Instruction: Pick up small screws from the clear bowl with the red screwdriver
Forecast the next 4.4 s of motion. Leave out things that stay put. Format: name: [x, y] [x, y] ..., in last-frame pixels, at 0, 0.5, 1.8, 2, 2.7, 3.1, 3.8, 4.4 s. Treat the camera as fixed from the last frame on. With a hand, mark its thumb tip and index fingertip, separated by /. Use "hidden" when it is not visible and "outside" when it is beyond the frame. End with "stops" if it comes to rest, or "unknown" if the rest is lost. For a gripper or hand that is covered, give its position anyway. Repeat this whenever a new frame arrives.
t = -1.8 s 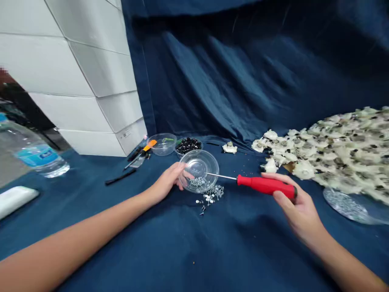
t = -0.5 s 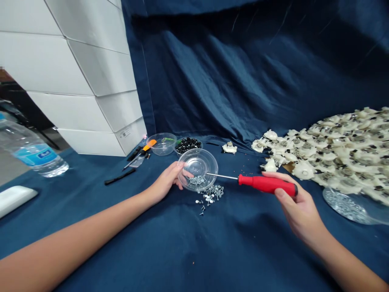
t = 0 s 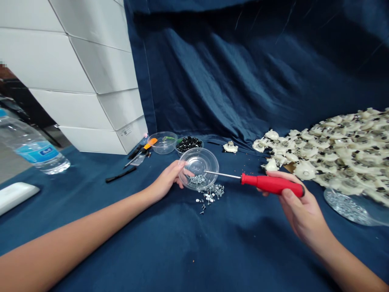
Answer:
clear plastic bowl with silver screws: [199, 169] [199, 170] [192, 161] [195, 164] [195, 163] [196, 165] stops
red-handled screwdriver: [258, 182] [254, 184] [247, 186] [253, 182] [241, 188] [253, 183] [256, 186] [261, 177]
right hand: [278, 187]/[267, 175] [275, 187]/[263, 177] [266, 181]/[254, 177] [278, 179]/[260, 174] [255, 191]/[249, 181] [276, 183]/[262, 174] [279, 182]/[265, 175] [284, 170]/[266, 171]

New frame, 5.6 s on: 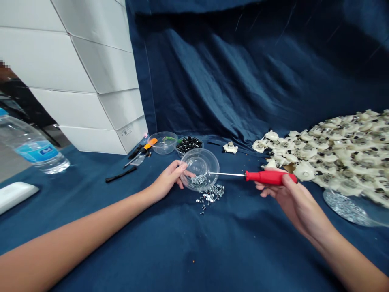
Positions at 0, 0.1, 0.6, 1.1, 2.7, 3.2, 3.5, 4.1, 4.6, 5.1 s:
red-handled screwdriver: [257, 176] [254, 179] [255, 178] [259, 182] hidden hidden hidden [258, 180] [248, 185] [254, 175]
right hand: [282, 173]/[265, 170] [276, 177]/[264, 170] [273, 181]/[265, 171] [282, 176]/[267, 171] unknown

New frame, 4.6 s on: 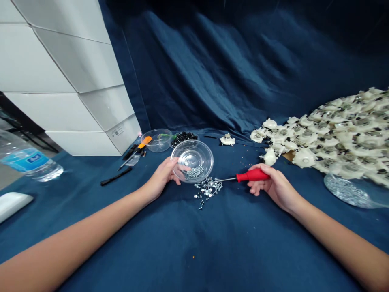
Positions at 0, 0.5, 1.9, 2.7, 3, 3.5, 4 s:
red-handled screwdriver: [244, 177] [250, 167] [246, 169] [249, 176] [251, 172] [249, 169] [251, 167]
right hand: [258, 165]/[249, 171] [271, 157]/[256, 163] [268, 162]/[254, 165] [265, 164]/[255, 170] [271, 161]/[256, 165] [269, 161]/[255, 164] [276, 160]/[258, 163]

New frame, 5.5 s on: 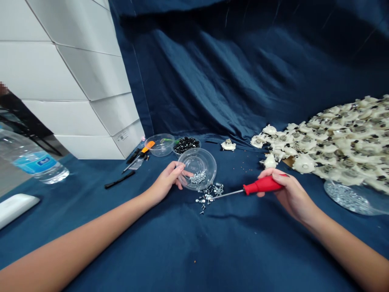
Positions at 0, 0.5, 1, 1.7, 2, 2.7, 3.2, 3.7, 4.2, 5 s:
red-handled screwdriver: [253, 187] [254, 183] [251, 185] [248, 179] [249, 177] [241, 192] [248, 177] [243, 190] [246, 182] [250, 190]
right hand: [270, 173]/[259, 178] [275, 168]/[261, 175] [268, 172]/[258, 177] [269, 171]/[256, 174] [266, 174]/[257, 172] [257, 179]/[248, 185] [265, 175]/[257, 172] [257, 180]/[250, 184] [264, 178]/[255, 177] [262, 177]/[257, 182]

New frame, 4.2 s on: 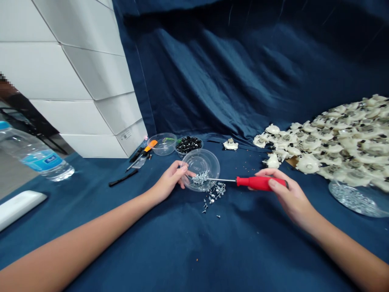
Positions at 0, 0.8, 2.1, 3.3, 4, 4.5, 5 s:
clear plastic bowl with silver screws: [201, 170] [200, 170] [200, 171] [201, 171] [201, 171] [201, 170] [195, 164]
red-handled screwdriver: [249, 182] [253, 190] [251, 184] [249, 183] [245, 197] [251, 178] [247, 186]
left hand: [188, 166]/[188, 168] [187, 165]/[188, 168] [187, 166]/[187, 169] [187, 166]/[188, 168] [188, 166]/[188, 169] [188, 166]/[188, 169] [182, 160]/[186, 165]
right hand: [267, 177]/[257, 176] [265, 176]/[260, 182] [271, 173]/[258, 178] [267, 177]/[258, 176] [259, 183]/[252, 189] [269, 174]/[260, 174] [262, 176]/[255, 181]

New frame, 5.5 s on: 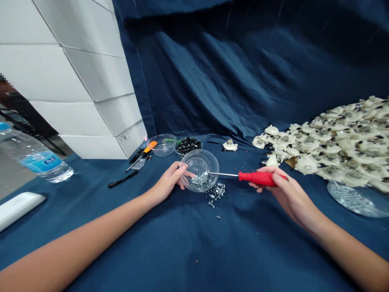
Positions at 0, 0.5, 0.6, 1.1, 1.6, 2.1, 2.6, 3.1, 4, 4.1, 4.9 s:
clear plastic bowl with silver screws: [200, 170] [196, 166] [197, 167] [195, 164] [197, 167] [195, 164] [197, 166] [195, 164] [198, 168] stops
red-handled screwdriver: [250, 177] [242, 183] [241, 184] [241, 188] [251, 178] [238, 188] [250, 180] [249, 186] [250, 177] [252, 177] [247, 183]
right hand: [270, 172]/[258, 173] [260, 178]/[251, 179] [258, 179]/[249, 180] [255, 179]/[248, 183] [269, 176]/[260, 172] [252, 183]/[245, 184] [269, 172]/[255, 175] [269, 176]/[258, 180] [267, 176]/[259, 174] [271, 176]/[262, 173] [267, 177]/[255, 178]

